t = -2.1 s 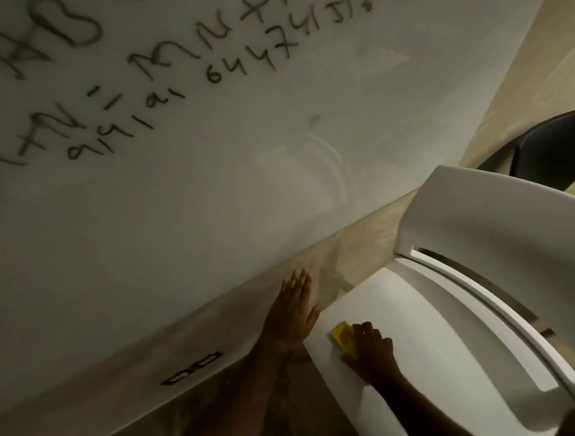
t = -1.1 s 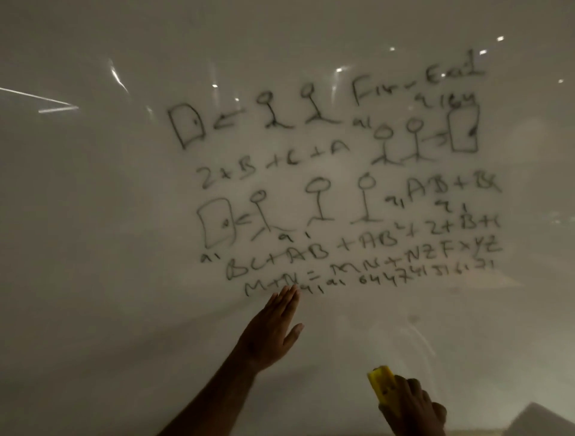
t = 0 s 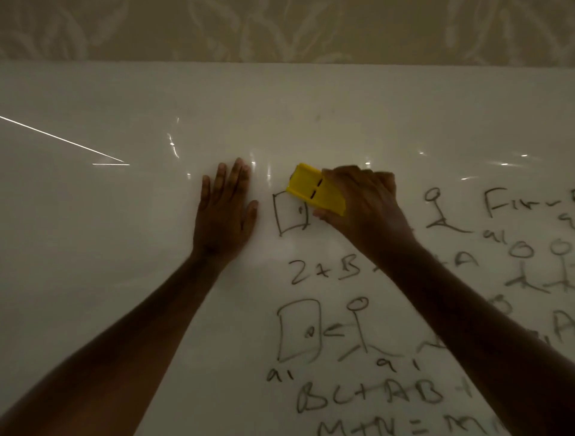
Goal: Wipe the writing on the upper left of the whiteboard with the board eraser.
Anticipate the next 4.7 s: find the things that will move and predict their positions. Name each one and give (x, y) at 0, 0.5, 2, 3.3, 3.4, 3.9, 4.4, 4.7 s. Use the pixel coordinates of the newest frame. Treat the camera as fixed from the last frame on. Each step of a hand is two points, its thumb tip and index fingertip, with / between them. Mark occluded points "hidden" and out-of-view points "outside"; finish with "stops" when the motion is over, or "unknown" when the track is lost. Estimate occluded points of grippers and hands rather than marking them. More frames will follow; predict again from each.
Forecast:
yellow board eraser: (317, 190) (290, 217) (307, 233) (382, 208) (397, 216) (393, 213) (422, 169) (439, 226)
left hand: (251, 200)/(239, 166) (248, 200)/(238, 166) (246, 204)/(237, 170) (316, 174)/(307, 139) (318, 176)/(309, 141) (326, 177)/(318, 142) (345, 176)/(337, 139) (347, 177)/(338, 140)
right hand: (319, 211)/(331, 173) (296, 231)/(298, 195) (322, 242)/(319, 211) (390, 223)/(394, 188) (412, 225)/(414, 192) (400, 228)/(397, 205) (424, 189)/(427, 167) (448, 242)/(442, 219)

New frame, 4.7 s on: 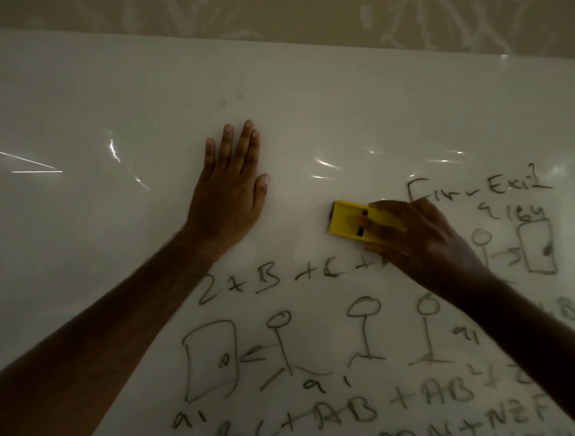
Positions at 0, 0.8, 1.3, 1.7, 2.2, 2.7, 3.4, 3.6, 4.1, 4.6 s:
yellow board eraser: (362, 223) (407, 179) (432, 204) (412, 192) (431, 168) (477, 163) (495, 145) (490, 196) (524, 155) (562, 160)
left hand: (261, 172)/(248, 130) (282, 176)/(267, 134) (304, 177)/(294, 135) (318, 176)/(309, 134) (337, 174)/(328, 132) (345, 176)/(335, 133) (360, 176)/(351, 132) (362, 177)/(353, 133) (369, 177)/(361, 133) (369, 177)/(363, 134)
right hand: (372, 241)/(365, 215) (412, 195)/(410, 176) (444, 216)/(436, 196) (421, 214)/(415, 197) (434, 188)/(431, 169) (473, 185)/(476, 163) (496, 164)/(497, 143) (498, 218)/(495, 191) (523, 183)/(524, 163) (563, 176)/outside

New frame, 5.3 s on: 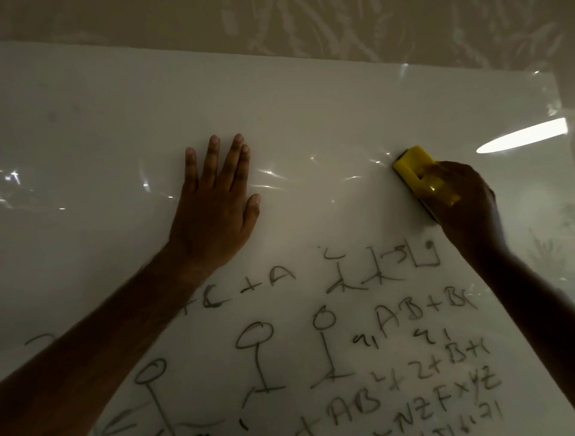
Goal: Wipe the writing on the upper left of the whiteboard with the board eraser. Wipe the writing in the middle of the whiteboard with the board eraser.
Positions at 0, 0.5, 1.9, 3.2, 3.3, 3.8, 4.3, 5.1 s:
yellow board eraser: (423, 176) (431, 214) (402, 198) (348, 220) (327, 252) (347, 219) (370, 246) (293, 230)
left hand: (254, 192)/(238, 143) (253, 192)/(239, 143) (256, 192)/(240, 144) (256, 193)/(240, 145) (256, 193)/(241, 145) (256, 194)/(241, 145) (255, 194)/(242, 147) (224, 210)/(210, 159)
right hand: (420, 195)/(425, 174) (432, 237)/(435, 210) (404, 215)/(405, 194) (353, 242)/(347, 225) (337, 270)/(329, 249) (349, 241)/(346, 221) (380, 265)/(372, 242) (305, 250)/(300, 232)

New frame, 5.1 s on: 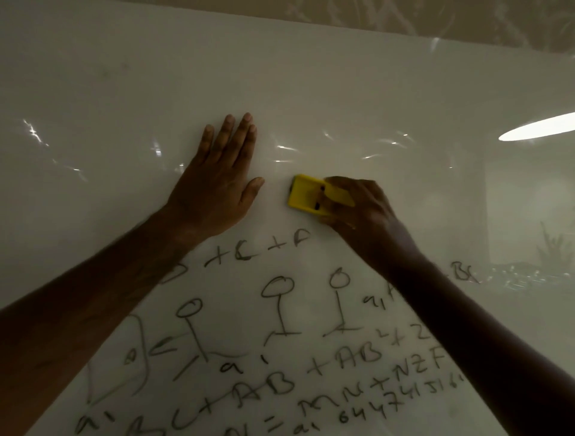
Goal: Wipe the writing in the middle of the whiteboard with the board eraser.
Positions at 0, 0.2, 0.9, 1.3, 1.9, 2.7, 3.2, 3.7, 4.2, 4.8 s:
yellow board eraser: (319, 197) (316, 235) (319, 253) (298, 207) (292, 209) (234, 247) (219, 223) (235, 222) (216, 248) (206, 268)
left hand: (257, 175)/(246, 125) (231, 172)/(216, 120) (179, 175)/(166, 124) (153, 175)/(133, 126) (148, 184)/(131, 136) (125, 196)/(107, 144) (110, 197)/(91, 146) (93, 198)/(69, 146) (58, 206)/(37, 155) (53, 212)/(25, 161)
right hand: (329, 216)/(325, 200) (327, 249)/(319, 227) (334, 267)/(325, 246) (304, 231)/(300, 214) (291, 232)/(290, 217) (250, 268)/(238, 246) (228, 242)/(221, 222) (237, 240)/(232, 219) (228, 264)/(213, 240) (219, 285)/(199, 261)

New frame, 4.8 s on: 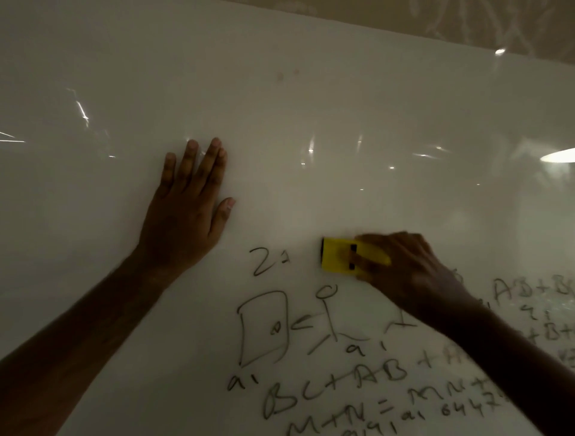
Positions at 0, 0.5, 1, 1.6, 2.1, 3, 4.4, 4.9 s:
yellow board eraser: (352, 256) (303, 284) (278, 277) (271, 305) (250, 285) (287, 329) (339, 264) (373, 308)
left hand: (226, 194)/(212, 148) (226, 195)/(211, 149) (222, 196)/(212, 152) (221, 198)/(211, 154) (221, 198)/(211, 154) (221, 202)/(211, 159) (229, 216)/(218, 174) (243, 223)/(236, 182)
right hand: (362, 272)/(349, 249) (317, 293)/(305, 271) (290, 291)/(276, 270) (288, 318)/(269, 297) (266, 305)/(251, 286) (303, 339)/(282, 324) (350, 283)/(340, 260) (389, 319)/(373, 296)

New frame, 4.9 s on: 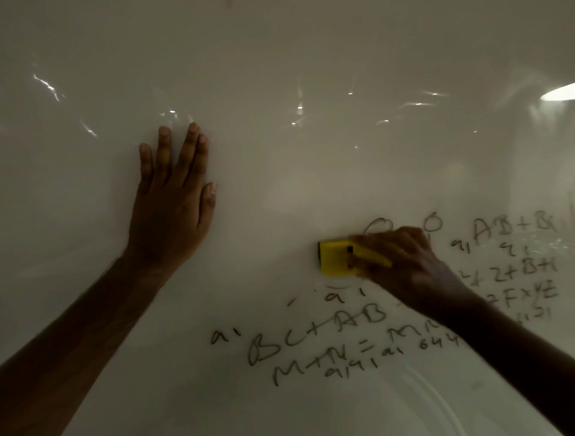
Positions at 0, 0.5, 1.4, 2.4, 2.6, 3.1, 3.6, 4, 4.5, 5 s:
yellow board eraser: (350, 257) (374, 265) (432, 202) (455, 253) (496, 206) (513, 228) (494, 248) (510, 212) (555, 201) outside
left hand: (208, 180)/(194, 135) (267, 173)/(255, 126) (307, 163)/(297, 114) (353, 167)/(334, 117) (361, 169)/(338, 118) (370, 173)/(349, 120) (384, 175)/(362, 122) (392, 174)/(370, 122) (402, 178)/(380, 125) (408, 183)/(389, 130)
right hand: (367, 266)/(350, 245) (389, 282)/(373, 263) (432, 220)/(428, 198) (467, 266)/(457, 246) (495, 222)/(493, 202) (511, 246)/(510, 227) (502, 261)/(498, 241) (507, 236)/(508, 216) (547, 218)/(557, 195) (570, 226)/outside

